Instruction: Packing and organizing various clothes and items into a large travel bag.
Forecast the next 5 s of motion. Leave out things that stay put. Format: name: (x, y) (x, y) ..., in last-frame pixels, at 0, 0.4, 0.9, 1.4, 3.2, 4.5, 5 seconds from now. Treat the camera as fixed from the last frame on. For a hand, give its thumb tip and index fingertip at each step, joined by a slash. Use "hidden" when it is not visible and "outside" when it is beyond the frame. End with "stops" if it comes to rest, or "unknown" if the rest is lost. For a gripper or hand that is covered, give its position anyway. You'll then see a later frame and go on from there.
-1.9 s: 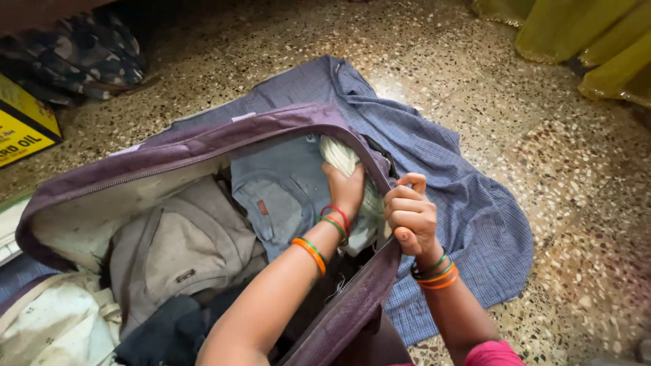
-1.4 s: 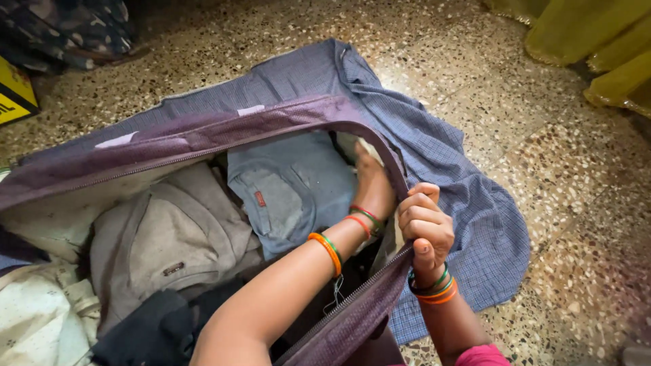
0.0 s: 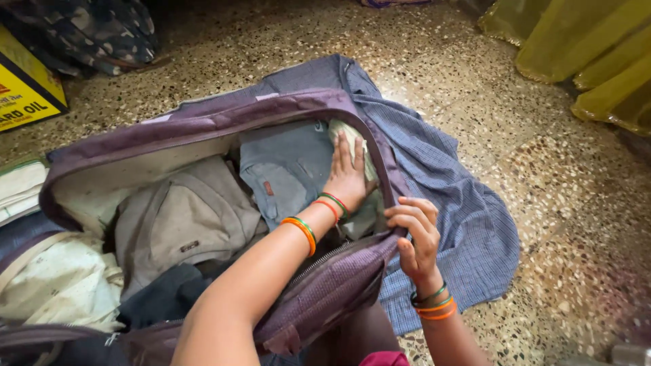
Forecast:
purple travel bag: (209, 234) (236, 209) (235, 217) (233, 217) (258, 204) stops
pale green rolled bundle: (350, 144) (364, 135) (346, 130) (355, 125) (359, 150) stops
left hand: (376, 183)/(356, 136) (379, 160)/(372, 131) (375, 168)/(365, 129) (381, 156)/(381, 123) outside outside outside
right hand: (398, 240)/(389, 223) (404, 231)/(396, 227) (382, 173)/(392, 149) (377, 152)/(373, 120) (266, 362)/(257, 354) (281, 348)/(287, 339) (272, 348)/(271, 342)

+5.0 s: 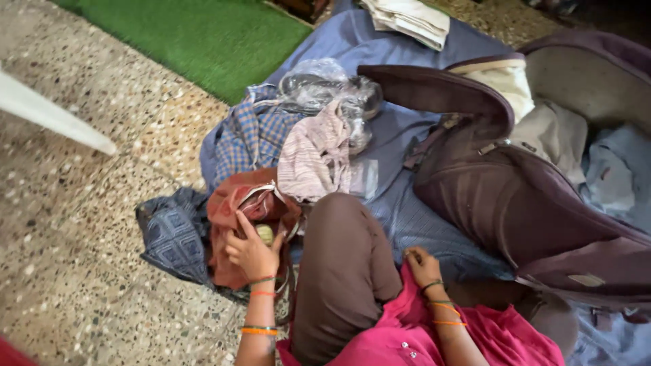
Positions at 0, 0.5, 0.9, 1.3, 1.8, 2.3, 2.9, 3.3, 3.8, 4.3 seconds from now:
rust-red cloth with white trim: (252, 224) (248, 230) (247, 214) (191, 168) (203, 133) (215, 141) stops
dark blue patterned cloth: (175, 236) (175, 236) (175, 236) (175, 236) (175, 236) (186, 226) (203, 192) (223, 194) (243, 195) (240, 195)
left hand: (283, 230)/(233, 210) (269, 196)/(245, 195) (226, 170)/(217, 163) (116, 119)/(104, 100) (158, 124)/(127, 107) (195, 244)/(158, 242) (160, 195)/(149, 183) unknown
right hand: (407, 251)/(407, 248) (407, 249)/(405, 248) (408, 246)/(406, 244) (409, 246)/(408, 243) (409, 247)/(407, 244) (406, 249)/(404, 246) (401, 237)/(401, 233) (361, 203)/(373, 191) (354, 193)/(380, 184) (348, 197)/(369, 185)

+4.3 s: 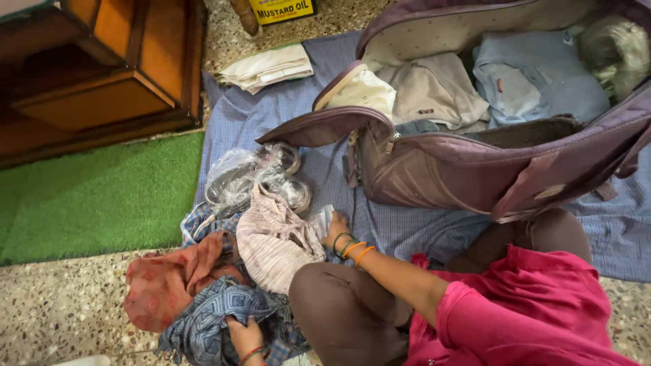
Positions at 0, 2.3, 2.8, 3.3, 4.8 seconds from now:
dark blue patterned cloth: (219, 320) hidden hidden (235, 332) (235, 332)
white folded tote bag with green print: (267, 68) (257, 78) (208, 66) (343, 194) (408, 254)
right hand: (320, 241)/(330, 217) (278, 94)/(276, 88) (245, 39)/(241, 38) (395, 74)/(391, 67) (436, 316)/(430, 239)

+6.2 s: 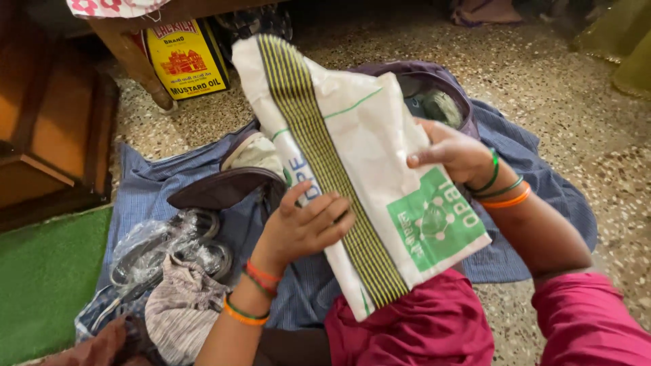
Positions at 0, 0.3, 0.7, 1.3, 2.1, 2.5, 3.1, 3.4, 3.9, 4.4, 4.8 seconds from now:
white folded tote bag with green print: (356, 173) (355, 77) (332, 105) (342, 105) (350, 105) (346, 110) (353, 107) (352, 108) (348, 110) stops
left hand: (338, 217)/(349, 218) (322, 141)/(340, 119) (342, 157)/(336, 147) (370, 195)/(364, 175) (371, 197)/(365, 178) (371, 199)/(364, 178) (340, 130)/(339, 132) (337, 140)/(332, 137) (349, 144)/(325, 130) (354, 146)/(333, 134) (353, 148)/(336, 133)
right hand: (416, 159)/(383, 125) (409, 109)/(409, 61) (394, 98)/(383, 84) (362, 106)/(350, 98) (378, 101)/(369, 90) (355, 131)/(343, 96) (356, 115)/(348, 101) (361, 111)/(354, 101) (359, 111)/(353, 100) (342, 117)/(327, 113) (344, 118)/(333, 114)

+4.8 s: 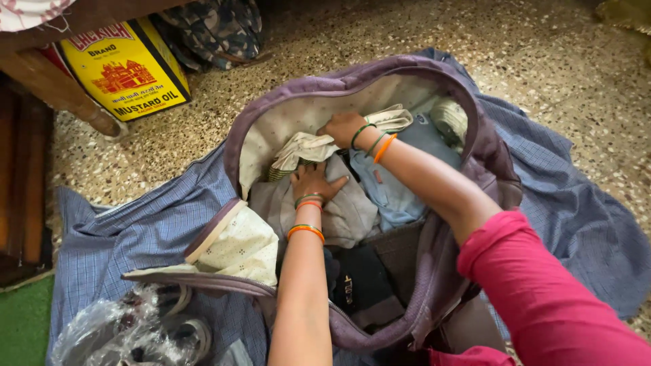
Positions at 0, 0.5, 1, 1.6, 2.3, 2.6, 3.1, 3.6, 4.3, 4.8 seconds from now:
purple travel bag: (371, 208) (371, 208) (371, 208) (371, 208) (371, 208) (371, 208) (364, 204) (356, 202) (368, 189) (376, 169)
left hand: (347, 182)/(323, 161) (347, 184)/(325, 164) (352, 187)/(327, 164) (352, 189)/(329, 162) (319, 184)/(272, 174) (315, 183)/(268, 177) (324, 211)/(306, 194) (346, 344)/(309, 309) (333, 347)/(306, 310) outside
right hand: (332, 141)/(317, 136) (332, 132)/(319, 129) (338, 126)/(329, 117) (340, 122)/(332, 114) (322, 151)/(314, 131) (319, 154)/(311, 134) (439, 219)/(431, 204) (509, 224)/(519, 233) (547, 229)/(530, 210) outside

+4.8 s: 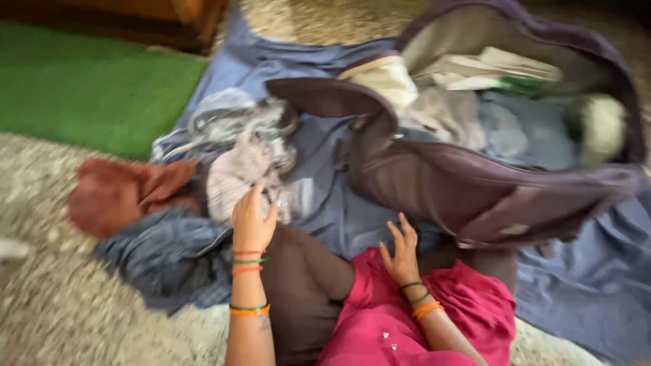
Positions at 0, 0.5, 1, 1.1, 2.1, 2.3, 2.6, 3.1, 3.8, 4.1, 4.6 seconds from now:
pale pink striped garment: (242, 178) (242, 178) (249, 184) (248, 184) (199, 220) stops
plastic-wrapped dark shoe: (277, 155) (277, 155) (277, 155) (277, 155) (277, 155) (277, 155) (270, 146) (270, 151) (351, 226) (382, 204) (571, 163)
left hand: (277, 205)/(261, 183) (257, 173)/(239, 165) (268, 169)/(257, 169) (265, 166)/(258, 167) (279, 167)/(246, 149) (301, 164)/(273, 146) (303, 163)/(278, 148) (285, 161)/(272, 144) (354, 302)/(366, 290) (388, 310)/(397, 299) (460, 217)/(471, 185)
right hand: (385, 241)/(396, 221) (378, 235)/(382, 222) (380, 236)/(382, 224) (380, 236)/(381, 224) (381, 235)/(382, 225) (381, 235)/(381, 226) (382, 236)/(384, 227) (380, 233)/(381, 225) (379, 310)/(376, 271) (404, 314)/(416, 301) (577, 257)/(634, 216)

